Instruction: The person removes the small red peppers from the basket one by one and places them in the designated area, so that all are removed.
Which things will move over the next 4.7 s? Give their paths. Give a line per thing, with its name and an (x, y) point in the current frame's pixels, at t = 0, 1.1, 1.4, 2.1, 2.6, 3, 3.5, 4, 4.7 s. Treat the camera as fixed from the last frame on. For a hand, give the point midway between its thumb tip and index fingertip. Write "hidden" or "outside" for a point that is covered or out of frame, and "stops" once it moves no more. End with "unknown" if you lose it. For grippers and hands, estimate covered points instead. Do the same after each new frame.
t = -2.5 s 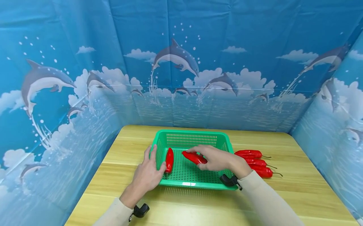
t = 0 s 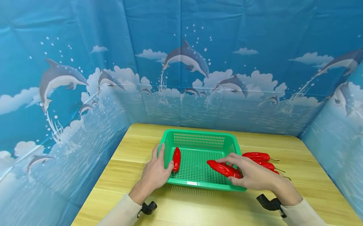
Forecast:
small red pepper: (224, 169) (231, 176) (236, 176) (254, 178) (266, 181) (272, 180) (271, 181) (269, 185) (268, 186)
right hand: (227, 170) (235, 169) (239, 170) (251, 170) (259, 172) (267, 174) (272, 180) (272, 184) (273, 186)

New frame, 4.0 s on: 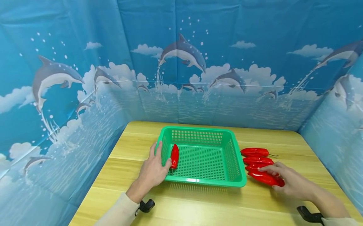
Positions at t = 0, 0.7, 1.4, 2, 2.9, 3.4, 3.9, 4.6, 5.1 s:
small red pepper: (265, 178) (265, 181) (265, 179) (272, 182) stops
right hand: (271, 180) (273, 182) (272, 181) (266, 176) (235, 156) (223, 153) (218, 153) (207, 151) (199, 150)

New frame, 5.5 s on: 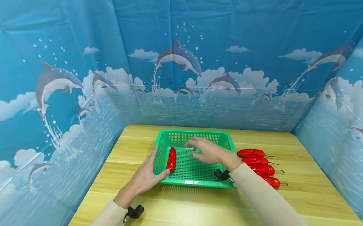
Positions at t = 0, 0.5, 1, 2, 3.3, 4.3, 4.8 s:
right hand: (192, 152) (187, 154) (182, 155) (176, 158) (179, 163) (178, 157) (180, 157)

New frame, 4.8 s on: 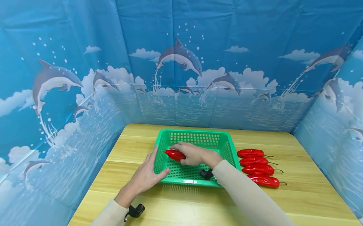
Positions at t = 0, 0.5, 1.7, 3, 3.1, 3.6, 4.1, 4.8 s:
small red pepper: (176, 155) (182, 152) (206, 155) (224, 157) (226, 157) (234, 160) (247, 165) (259, 172)
right hand: (180, 156) (188, 153) (212, 155) (229, 157) (230, 157) (237, 159) (250, 164) (262, 172)

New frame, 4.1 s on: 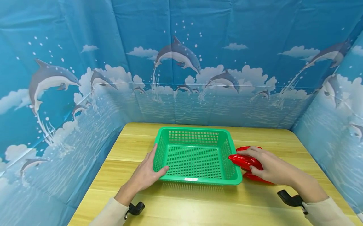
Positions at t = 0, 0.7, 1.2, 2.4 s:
small red pepper: (246, 162) (258, 169) (261, 179) (263, 186)
right hand: (249, 161) (261, 169) (265, 178) (267, 185)

